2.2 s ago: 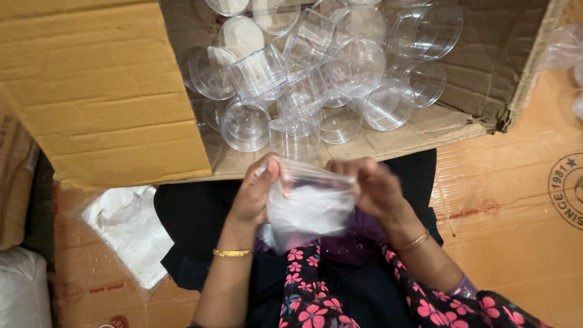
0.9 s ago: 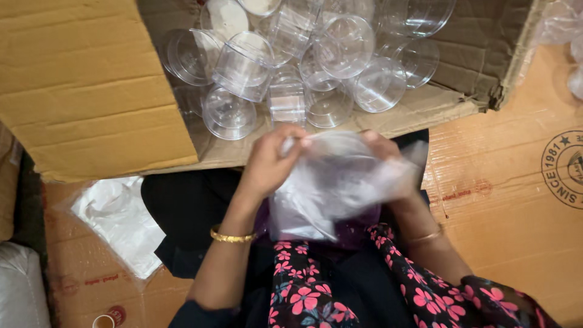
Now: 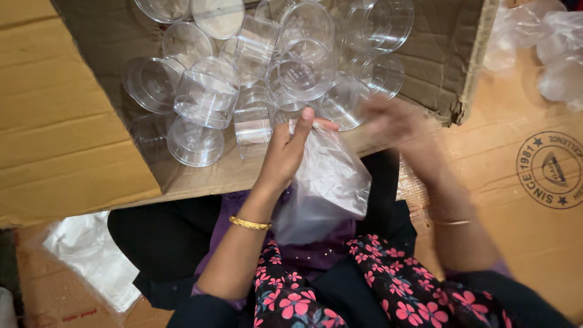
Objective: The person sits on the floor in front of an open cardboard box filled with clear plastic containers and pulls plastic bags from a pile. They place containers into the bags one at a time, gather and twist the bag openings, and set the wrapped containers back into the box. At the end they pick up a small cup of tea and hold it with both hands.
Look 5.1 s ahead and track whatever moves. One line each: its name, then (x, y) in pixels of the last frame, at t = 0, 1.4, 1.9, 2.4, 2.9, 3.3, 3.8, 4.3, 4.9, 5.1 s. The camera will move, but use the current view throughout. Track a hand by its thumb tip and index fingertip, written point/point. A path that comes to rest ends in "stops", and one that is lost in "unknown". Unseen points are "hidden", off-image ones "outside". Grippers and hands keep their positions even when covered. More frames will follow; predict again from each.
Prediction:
bunch of white plastic bags: (328, 178) (295, 184) (273, 164) (271, 168) (212, 229) (268, 176) (260, 186) (228, 177) (130, 225) (194, 184)
thin clear plastic bag: hidden (325, 142) (314, 102) (345, 77) (316, 48) (298, 87) (298, 99) (253, 124) (287, 144) (281, 144)
left hand: (311, 114)/(331, 128) (285, 122)/(274, 131) (284, 76)/(274, 74) (280, 105)/(281, 97) (242, 180)/(243, 165) (269, 124)/(278, 119) (263, 146)/(265, 140) (215, 148)/(202, 146) (86, 228)/(78, 205) (237, 158)/(224, 108)
right hand: (385, 125)/(379, 111) (403, 110)/(383, 121) (513, 72)/(517, 36) (382, 97)/(385, 62) (315, 106)/(326, 113) (320, 114)/(313, 111) (317, 71)/(314, 75) (277, 124)/(269, 88) (286, 113)/(295, 108) (274, 115)/(287, 104)

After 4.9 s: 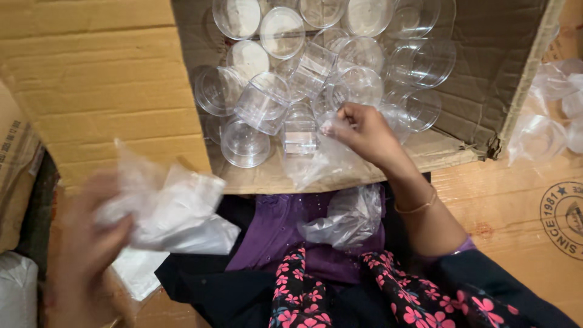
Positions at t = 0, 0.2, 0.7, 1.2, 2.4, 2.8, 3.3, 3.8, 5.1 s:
bunch of white plastic bags: (178, 214) (248, 183) (292, 196) (306, 200) (301, 148) (289, 179) (303, 175) (303, 202) (336, 211)
thin clear plastic bag: (328, 159) (323, 159) (354, 144) (377, 169) (361, 67) (392, 164) (382, 133) (406, 209) (542, 137)
clear plastic container: (357, 91) (357, 91) (357, 91) (357, 91) (356, 85) (385, 154) (375, 142) (399, 201) (543, 142)
left hand: (140, 211)/(139, 188) (289, 165)/(287, 118) (320, 164)/(326, 158) (307, 172)/(327, 169) (319, 86)/(331, 69) (349, 150)/(357, 128) (341, 142)/(343, 135) (373, 174)/(372, 164) (334, 151)/(343, 145)
right hand: (331, 132)/(339, 127) (321, 132)/(333, 124) (380, 117)/(370, 108) (434, 134)/(423, 157) (372, 86)/(372, 82) (411, 142)/(406, 134) (396, 136)/(396, 130) (421, 186)/(418, 179) (397, 149)/(393, 148)

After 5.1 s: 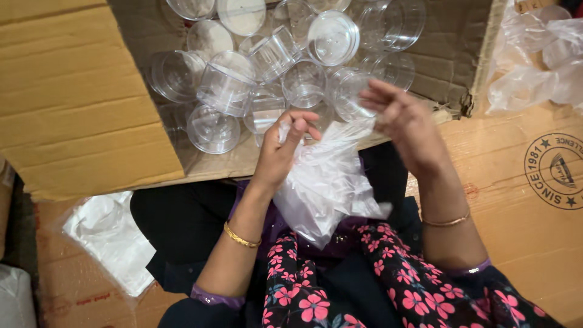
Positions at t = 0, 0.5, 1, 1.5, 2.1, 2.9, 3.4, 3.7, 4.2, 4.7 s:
bunch of white plastic bags: (314, 187) (257, 202) (268, 193) (286, 196) (204, 170) (288, 211) (278, 223) (283, 217) (299, 216) (311, 185)
thin clear plastic bag: (346, 146) (353, 85) (283, 182) (340, 149) (243, 59) (312, 133) (323, 141) (335, 134) (342, 195) (529, 90)
clear plastic container: (227, 84) (227, 84) (227, 84) (227, 84) (263, 115) (312, 157) (323, 164) (330, 152) (347, 194) (514, 103)
left hand: (305, 125)/(315, 119) (247, 151)/(257, 155) (289, 139)/(295, 133) (277, 140)/(283, 136) (215, 97)/(206, 98) (284, 152)/(281, 145) (289, 166)/(286, 169) (287, 163)/(288, 166) (339, 140)/(338, 139) (296, 115)/(313, 114)
right hand: (371, 116)/(367, 116) (395, 94)/(401, 92) (292, 223)/(283, 199) (322, 147)/(308, 134) (305, 79)/(290, 71) (358, 148)/(354, 140) (346, 151)/(341, 140) (348, 157)/(350, 139) (376, 207)/(333, 190) (541, 84)/(549, 88)

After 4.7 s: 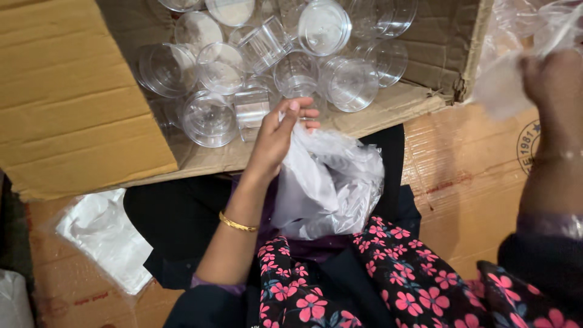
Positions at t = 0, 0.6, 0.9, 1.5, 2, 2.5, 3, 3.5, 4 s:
bunch of white plastic bags: (310, 173) (283, 173) (277, 198) (268, 203) (257, 214) (273, 201) (271, 210) (274, 219) (295, 156)
thin clear plastic bag: (519, 73) (506, 72) (506, 72) hidden hidden hidden hidden hidden hidden
thin clear plastic bag: hidden (336, 98) (300, 135) (303, 199) (298, 173) (282, 120) (283, 166) (298, 181) (435, 83)
clear plastic container: (253, 109) (253, 109) (253, 109) (253, 109) (253, 109) (258, 112) (276, 153) (287, 169) (432, 92)
left hand: (293, 103)/(309, 103) (238, 106)/(257, 111) (286, 118)/(292, 117) (270, 149)/(271, 126) (241, 155)/(245, 166) (257, 138)/(254, 140) (257, 151)/(252, 127) (253, 154)/(253, 148) (272, 88)/(285, 85)
right hand: (531, 67)/(539, 70) (357, 115)/(357, 113) (310, 170)/(310, 157) (294, 141)/(291, 141) (338, 123)/(333, 135) (283, 87)/(266, 83) (324, 136)/(316, 122) (317, 134)/(313, 135) (491, 70)/(459, 59)

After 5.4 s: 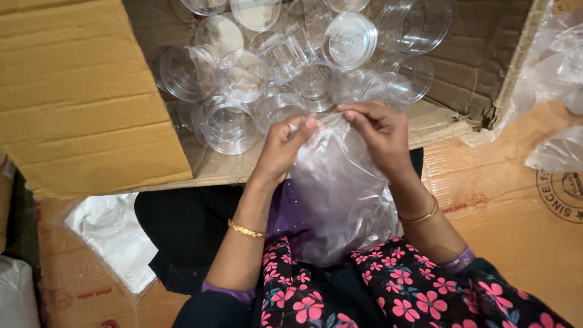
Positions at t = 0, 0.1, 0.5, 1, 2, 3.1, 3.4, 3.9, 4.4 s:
bunch of white plastic bags: (323, 178) (324, 177) (318, 177) (293, 213) (318, 173) (346, 152) (358, 155) (333, 148) (308, 148)
thin clear plastic bag: (342, 155) (337, 159) (341, 146) (366, 196) (351, 113) (484, 156) (556, 59) hidden hidden
clear plastic container: (387, 96) (387, 96) (387, 96) (387, 96) (354, 111) (479, 175) (544, 83) hidden hidden
left hand: (310, 121)/(319, 123) (302, 122)/(312, 125) (282, 122)/(301, 123) (309, 178)/(308, 181) (315, 101)/(314, 102) (356, 83)/(356, 81) (319, 67)/(339, 79) (321, 96)/(328, 93) (262, 76)/(261, 91)
right hand: (348, 123)/(344, 121) (352, 131)/(349, 137) (370, 135)/(367, 146) (465, 204)/(436, 199) (376, 107)/(372, 94) (517, 128)/(510, 139) (573, 47)/(563, 48) (346, 101)/(343, 98) (399, 74)/(382, 93)

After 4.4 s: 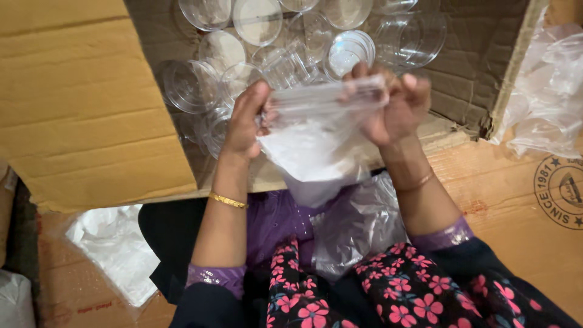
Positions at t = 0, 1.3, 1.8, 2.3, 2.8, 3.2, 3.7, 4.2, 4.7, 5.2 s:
bunch of white plastic bags: (310, 159) (322, 152) (314, 159) (332, 163) (337, 157) (327, 167) (327, 176) (314, 160) (308, 149) (307, 152)
thin clear plastic bag: (328, 105) (352, 69) (524, 61) hidden hidden hidden hidden hidden hidden hidden
thin clear plastic bag: hidden hidden hidden hidden hidden (327, 125) (342, 139) (348, 106) (345, 46) (338, 73)
clear plastic container: (287, 69) (343, 70) (505, 79) hidden hidden hidden hidden hidden hidden hidden
clear plastic container: (352, 53) (352, 53) (352, 53) (352, 53) (352, 53) (352, 53) (352, 53) (352, 53) (345, 68) (331, 98)
left hand: (264, 89)/(263, 103) (313, 54)/(311, 54) (317, 76)/(320, 79) (307, 68)/(324, 77) (316, 124)/(316, 106) (317, 111)/(308, 97) (297, 110)/(300, 115) (314, 75)/(315, 73) (303, 64)/(304, 64) (298, 89)/(302, 86)
right hand: (398, 88)/(382, 106) (371, 35)/(363, 33) (530, 48)/(524, 39) unknown

